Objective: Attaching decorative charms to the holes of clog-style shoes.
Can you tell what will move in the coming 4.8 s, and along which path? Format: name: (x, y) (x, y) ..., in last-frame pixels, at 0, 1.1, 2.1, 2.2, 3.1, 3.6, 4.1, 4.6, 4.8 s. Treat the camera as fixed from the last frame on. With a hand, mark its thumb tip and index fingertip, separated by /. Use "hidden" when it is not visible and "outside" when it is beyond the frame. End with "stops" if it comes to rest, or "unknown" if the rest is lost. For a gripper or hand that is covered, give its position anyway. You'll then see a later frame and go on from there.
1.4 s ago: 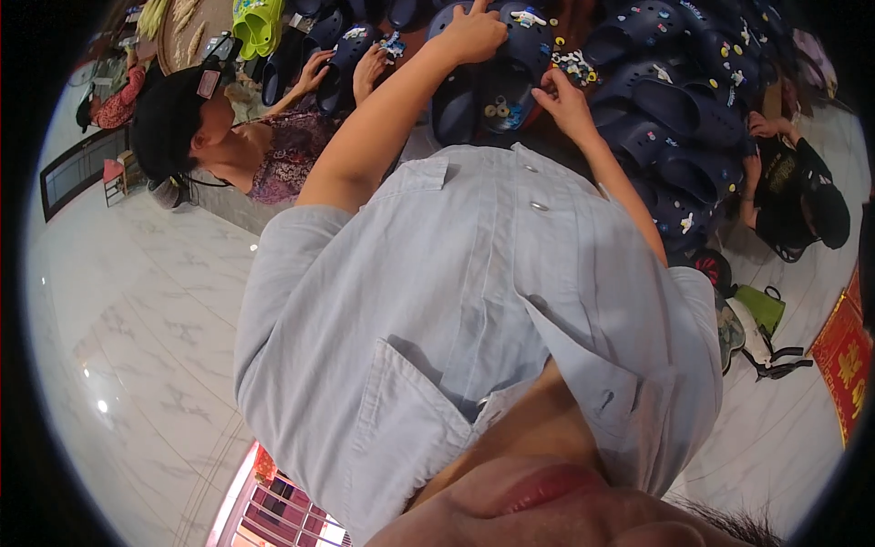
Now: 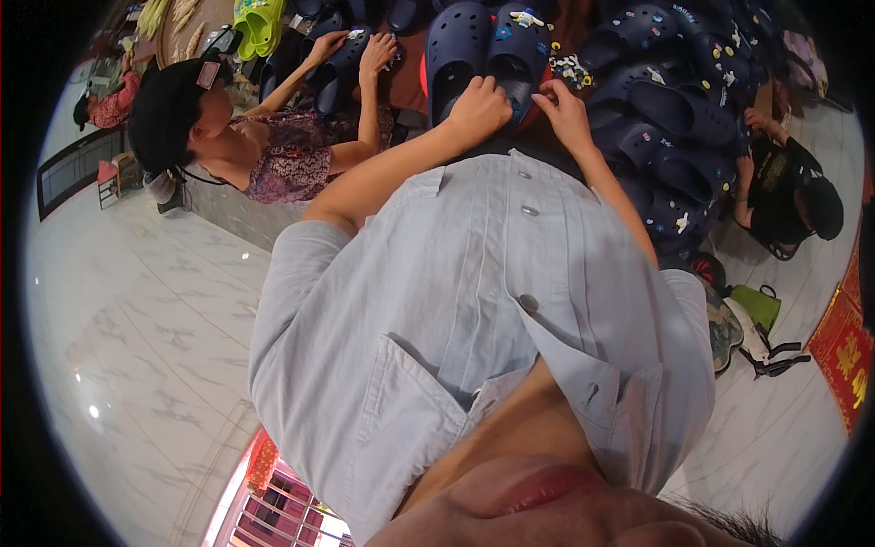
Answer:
left hand: (486, 127)/(496, 108) (457, 9)/(453, 6) (457, 31)/(453, 21) (452, 30)/(452, 18) (445, 20)/(451, 15) (461, 14)/(456, 1) (464, 24)/(461, 6) (454, 25)/(450, 8) (468, 23)/(460, 9)
right hand: (535, 98)/(543, 91) (490, 112)/(482, 101) (486, 116)/(467, 105) (486, 115)/(468, 104) (486, 111)/(470, 100) (536, 87)/(529, 72) (564, 76)/(562, 65) stops

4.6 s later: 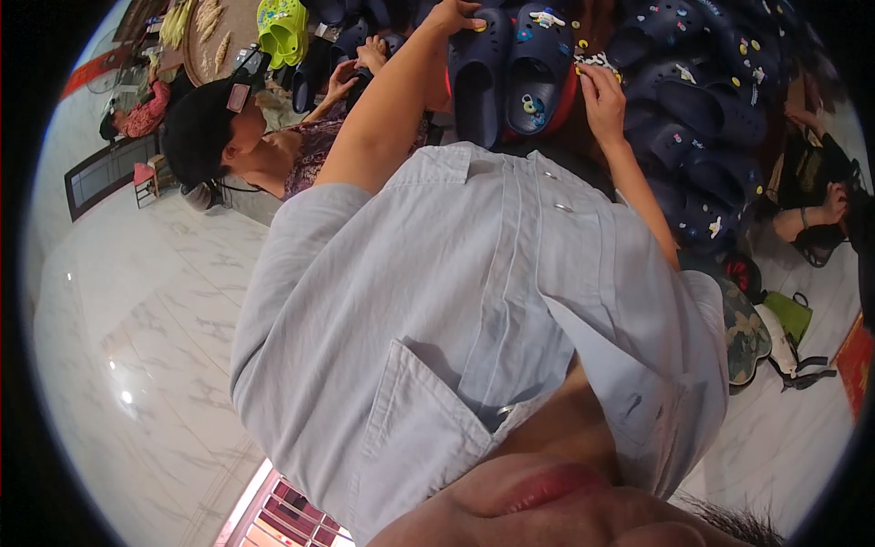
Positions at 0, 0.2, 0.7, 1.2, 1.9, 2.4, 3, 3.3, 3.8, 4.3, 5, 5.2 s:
small blue charm: hidden hidden hidden hidden hidden hidden hidden hidden hidden (549, 83) (504, 59) (458, 55)
left hand: (480, 27)/(475, 10) (493, 26)/(485, 11) (482, 20)/(477, 6) (491, 23)/(480, 4) (458, 15)/(452, 7) (484, 23)/(486, 11) (491, 21)/(478, 17) (493, 21)/(479, 16) (504, 35)/(505, 24) (540, 102)/(548, 94) (497, 52)/(504, 50) (453, 44)/(457, 41)
right hand: (585, 78)/(582, 68) (586, 74)/(583, 63) (589, 77)/(587, 66) (591, 85)/(590, 73) (576, 77)/(575, 65) (587, 82)/(586, 71) (578, 83)/(577, 74) (578, 81)/(577, 71) (578, 84)/(577, 75) (577, 86)/(576, 76) (584, 82)/(582, 72) (564, 83)/(560, 70)

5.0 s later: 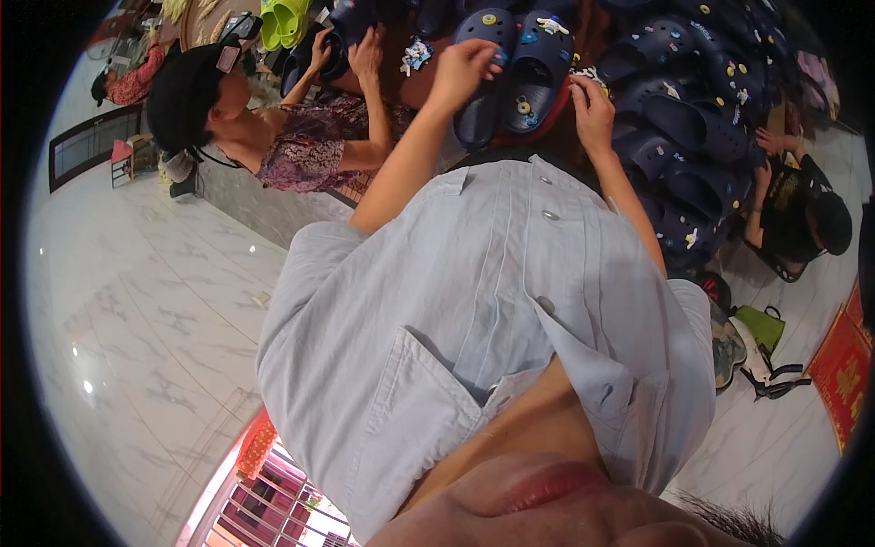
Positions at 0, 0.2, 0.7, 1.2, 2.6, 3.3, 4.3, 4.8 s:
small blue charm: (499, 59) (454, 51) (462, 44) (456, 47) (460, 53) (460, 46) stops
left hand: (494, 51)/(500, 51) (451, 40)/(454, 38) (456, 42)/(457, 38) (453, 45)/(450, 44) (460, 51)/(445, 51) (457, 45)/(450, 55) (460, 60)/(450, 58) (474, 65)/(468, 58)
right hand: (574, 88)/(574, 79) (556, 87)/(554, 74) (500, 106)/(490, 91) (498, 108)/(492, 97) (496, 108)/(488, 97) (525, 102)/(506, 84) (521, 113)/(519, 104) (526, 99)/(524, 88)

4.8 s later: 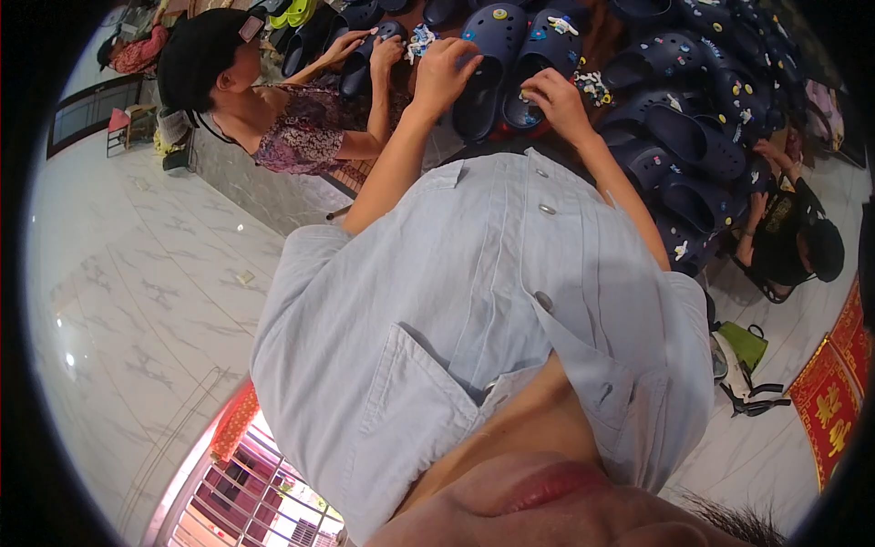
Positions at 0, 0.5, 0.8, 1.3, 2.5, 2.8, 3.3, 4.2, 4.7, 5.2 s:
round yellow charm: (525, 96) (522, 36) (514, 43) (512, 39) (507, 45) (505, 46) (506, 43) stops
left hand: (479, 59)/(474, 51) (471, 68)/(470, 51) (468, 75)/(461, 47) stops
right hand: (528, 98)/(527, 87) (530, 37)/(526, 28) (518, 42)/(515, 35) (518, 38)/(518, 32) (511, 44)/(518, 42) (511, 52)/(514, 49) (513, 51)/(514, 43) (516, 43)/(520, 41) (521, 51)/(514, 41) (516, 51)/(512, 45)

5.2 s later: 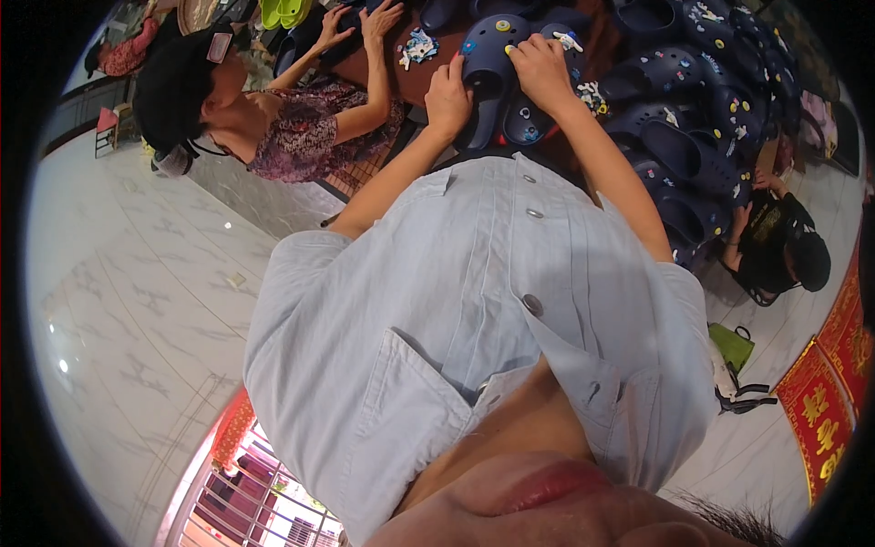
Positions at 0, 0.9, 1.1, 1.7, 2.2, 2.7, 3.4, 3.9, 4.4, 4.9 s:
small blue and white charm: hidden hidden hidden (527, 112) (534, 106) (541, 101) (524, 97) (543, 94) (572, 81) (567, 79)
left hand: (469, 89)/(462, 59) (472, 89)/(464, 60) (474, 89)/(467, 58) (471, 90)/(464, 56) (515, 126)/(534, 115) (517, 123)/(528, 110) (518, 94)/(517, 93) (533, 96)/(533, 95) (524, 77)/(521, 63) (523, 81)/(523, 68)
right hand: (519, 63)/(515, 56) (512, 63)/(511, 60) (530, 58)/(523, 55) (566, 61)/(562, 53) (566, 86)/(567, 76) (551, 98)/(572, 84) (535, 106)/(537, 93) (547, 101)/(548, 93) (572, 87)/(577, 85) (572, 93)/(570, 83)

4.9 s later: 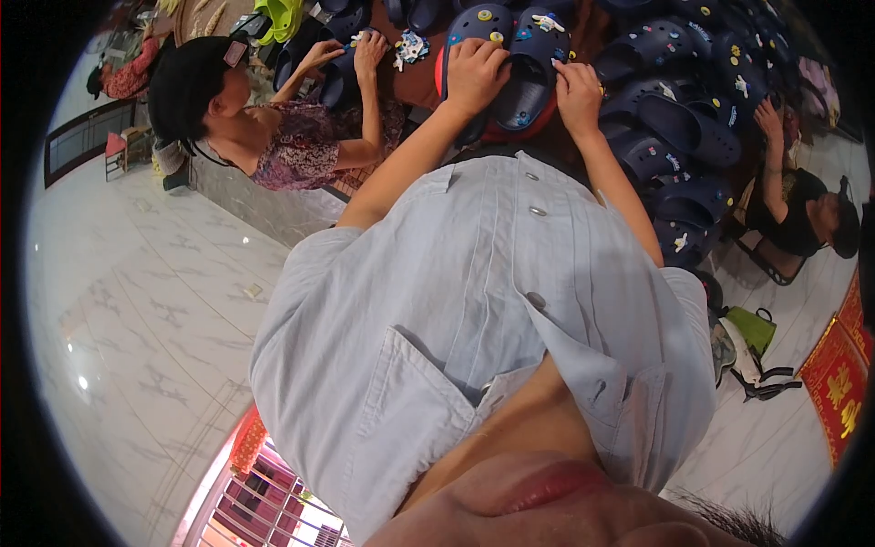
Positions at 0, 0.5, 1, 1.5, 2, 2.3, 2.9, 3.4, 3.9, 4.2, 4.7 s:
blue charm with red spot: (520, 120) (520, 120) (520, 120) (520, 120) (508, 105) (501, 95) (485, 76) (455, 59) (499, 38) hidden hidden
left hand: (509, 69)/(508, 56) (508, 68)/(507, 60) (508, 66)/(506, 58) (503, 67)/(504, 56) (518, 121)/(526, 114) (523, 120)/(526, 109) (488, 85)/(485, 74) (460, 62)/(451, 58) (502, 46)/(492, 37) (527, 90)/(535, 77) (532, 85)/(529, 84)
right hand: (561, 76)/(557, 66) (556, 80)/(551, 68) (559, 82)/(553, 67) (573, 87)/(570, 79) (568, 87)/(565, 80) (571, 85)/(568, 78) (567, 76)/(564, 69) (546, 78)/(547, 64) (587, 74)/(586, 68) (581, 78)/(580, 72) (579, 83)/(579, 78)

